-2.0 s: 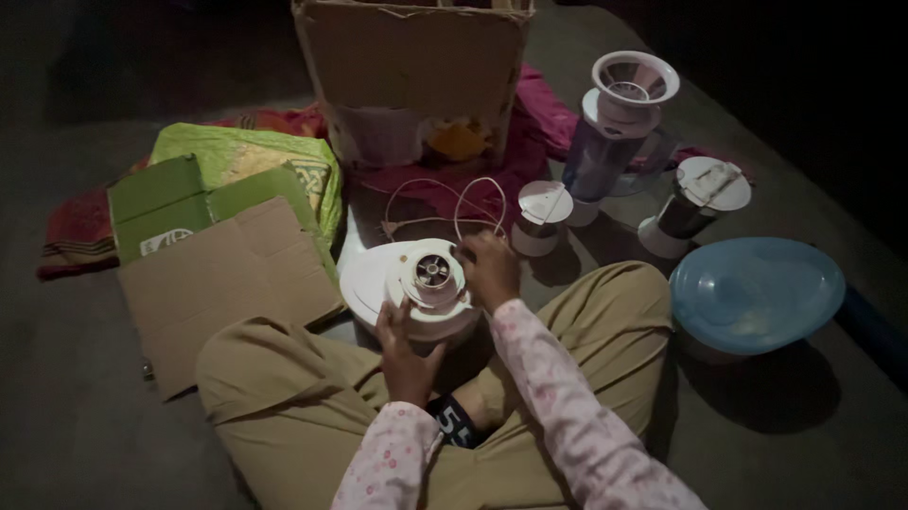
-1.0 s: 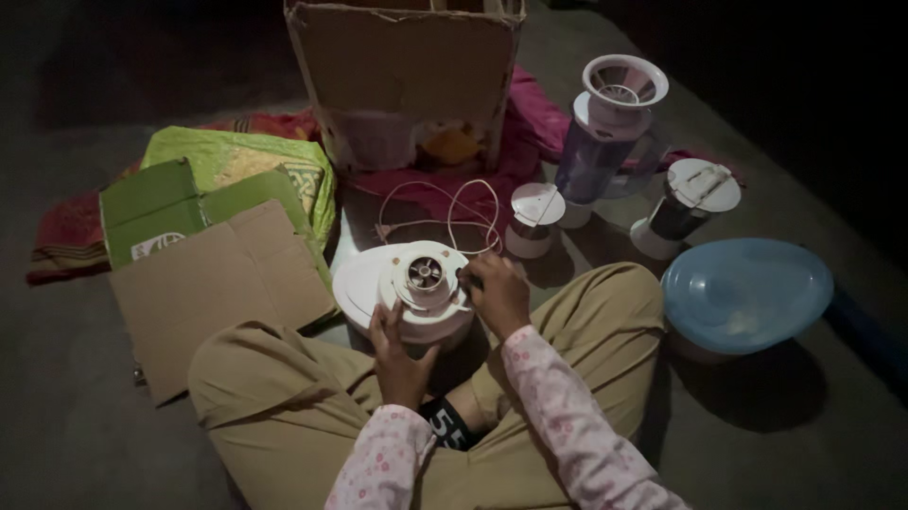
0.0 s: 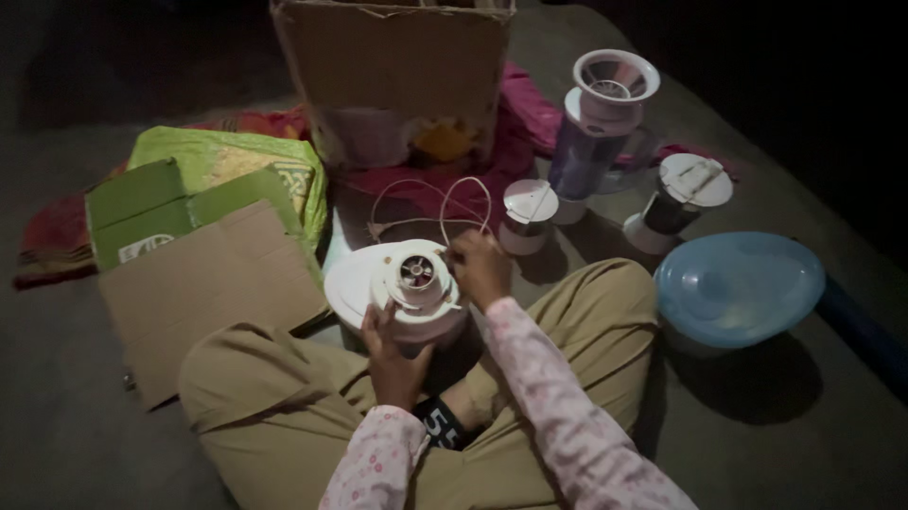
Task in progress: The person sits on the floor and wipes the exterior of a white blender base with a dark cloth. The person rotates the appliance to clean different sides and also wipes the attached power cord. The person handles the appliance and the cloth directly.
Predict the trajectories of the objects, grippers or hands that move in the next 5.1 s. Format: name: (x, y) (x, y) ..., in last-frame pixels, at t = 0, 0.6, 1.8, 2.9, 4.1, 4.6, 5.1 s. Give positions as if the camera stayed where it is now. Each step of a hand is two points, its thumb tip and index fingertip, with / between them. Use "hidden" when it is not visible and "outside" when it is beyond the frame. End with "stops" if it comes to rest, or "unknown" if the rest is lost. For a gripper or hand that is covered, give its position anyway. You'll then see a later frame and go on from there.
dark teal cloth: (453, 255) (465, 272) (451, 251) (463, 271) (462, 267) (455, 257) (468, 287)
right hand: (453, 256)/(450, 252) (462, 276)/(459, 268) (445, 252)/(445, 246) (460, 274)/(460, 265) (460, 268)/(459, 262) (455, 257)/(453, 253) (467, 286)/(463, 277)

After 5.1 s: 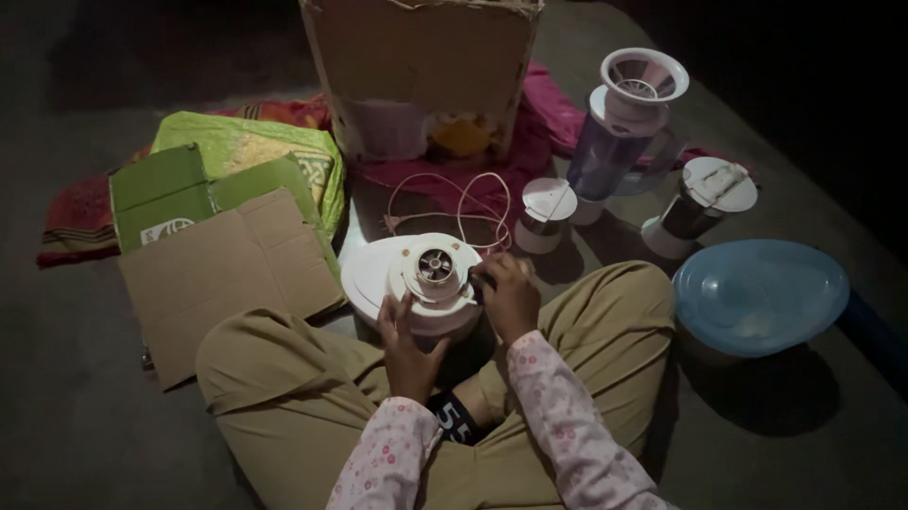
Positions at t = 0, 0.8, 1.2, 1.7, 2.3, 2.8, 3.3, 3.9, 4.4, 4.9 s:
dark teal cloth: (480, 283) (478, 281) (465, 248) (478, 278) (463, 249) (479, 280) (466, 250) (472, 264) (475, 264) (470, 254)
right hand: (479, 282)/(475, 273) (476, 275)/(477, 268) (463, 249)/(461, 245) (478, 276)/(478, 263) (460, 250)/(460, 245) (478, 278)/(480, 267) (465, 252)/(463, 246) (474, 266)/(473, 259) (469, 263)/(474, 258) (471, 257)/(468, 251)

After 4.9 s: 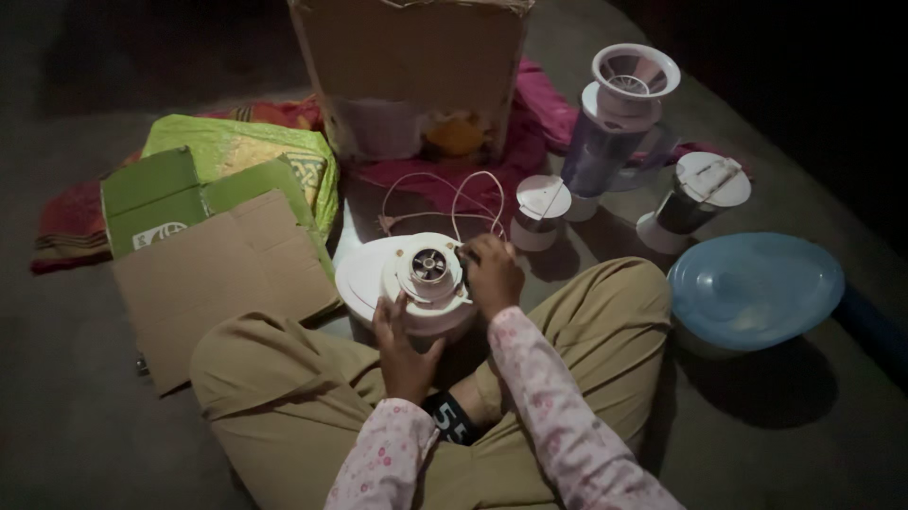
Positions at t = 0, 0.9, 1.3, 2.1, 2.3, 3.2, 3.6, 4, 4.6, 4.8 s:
dark teal cloth: (467, 255) (464, 251) (476, 275) (474, 261) (477, 285) (465, 244) (449, 234) (415, 230) (421, 227) (438, 229)
right hand: (468, 258)/(465, 251) (461, 251)/(460, 247) (474, 272)/(474, 266) (468, 260)/(469, 256) (473, 280)/(474, 273) (459, 247)/(453, 243) (434, 236)/(433, 228) (405, 249)/(398, 237) (413, 247)/(409, 235) (423, 241)/(419, 232)

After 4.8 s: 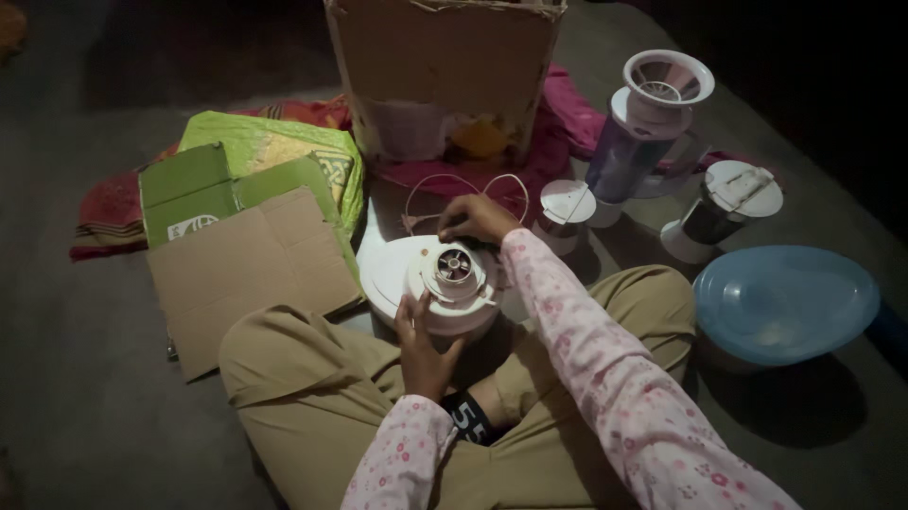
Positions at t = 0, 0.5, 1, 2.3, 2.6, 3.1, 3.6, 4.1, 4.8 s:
dark teal cloth: (458, 228) (476, 237) (479, 242) (493, 283) (486, 247) (510, 288) (513, 298) (502, 286) (508, 287)
right hand: (443, 239)/(439, 231) (458, 236)/(457, 229) (467, 240)/(469, 237) (491, 273)/(496, 265) (481, 241)/(482, 238) (508, 271)/(512, 262) (503, 287)/(506, 279) (509, 297)/(501, 275) (506, 304)/(498, 272)

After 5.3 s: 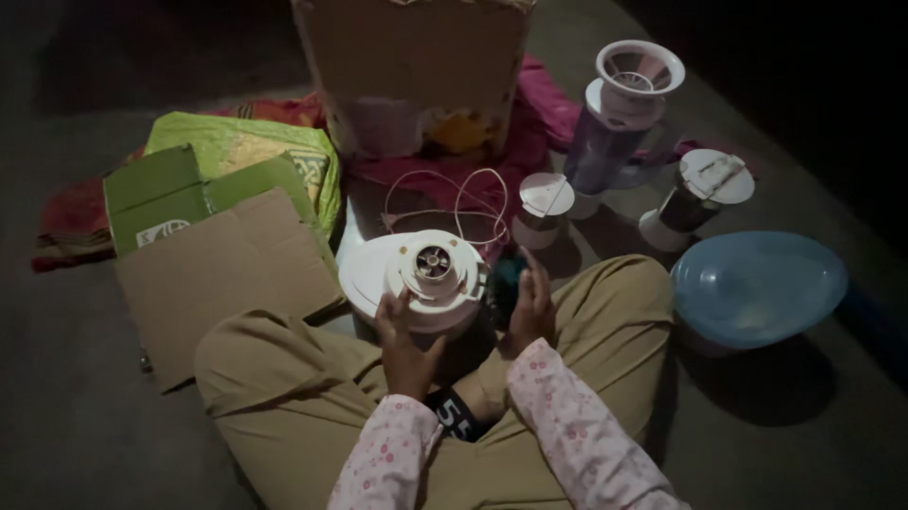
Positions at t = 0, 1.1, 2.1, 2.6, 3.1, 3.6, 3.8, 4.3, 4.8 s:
dark teal cloth: (504, 285) (480, 279) (494, 290) (466, 292) (477, 301) (476, 306) stops
right hand: (527, 274)/(523, 255) (486, 272)/(493, 265) (498, 269)/(508, 272) (465, 296)/(478, 271) (469, 311)/(492, 289) (474, 311)/(467, 318) (455, 321)/(454, 317) (465, 315)/(458, 323) (475, 309)/(462, 321)

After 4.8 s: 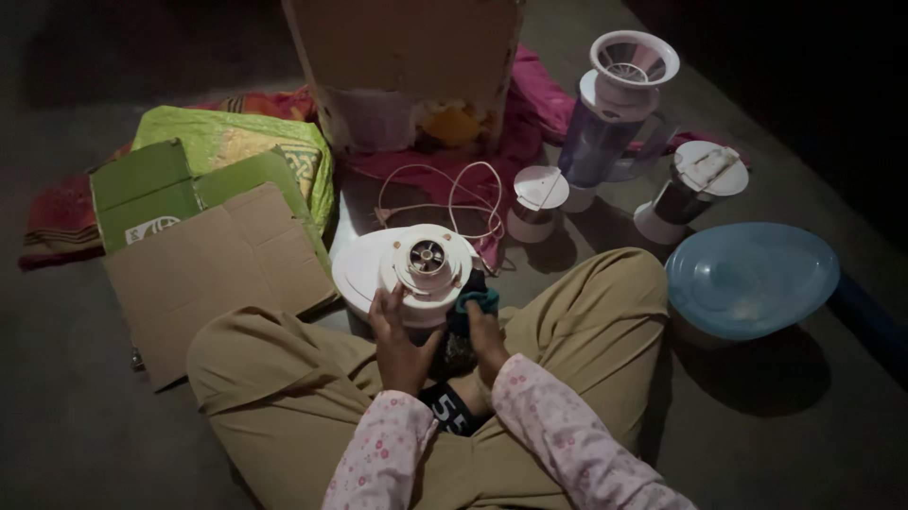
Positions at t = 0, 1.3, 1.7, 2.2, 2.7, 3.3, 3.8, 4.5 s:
dark teal cloth: (472, 305) (458, 325) (438, 316) (434, 298) (385, 287) (395, 256) (400, 284) (384, 246)
left hand: (443, 330)/(398, 283) (454, 344)/(440, 308) (439, 336)/(412, 307) (449, 343)/(429, 299) (391, 323)/(375, 295) (383, 261)/(373, 252) (414, 311)/(393, 293) (378, 267)/(371, 241)
right hand: (472, 303)/(459, 316) (443, 336)/(450, 306) (445, 323)/(457, 300) (461, 318)/(451, 298) (508, 271)/(498, 299) (443, 306)/(484, 258) (447, 300)/(483, 256) (435, 314)/(485, 258)

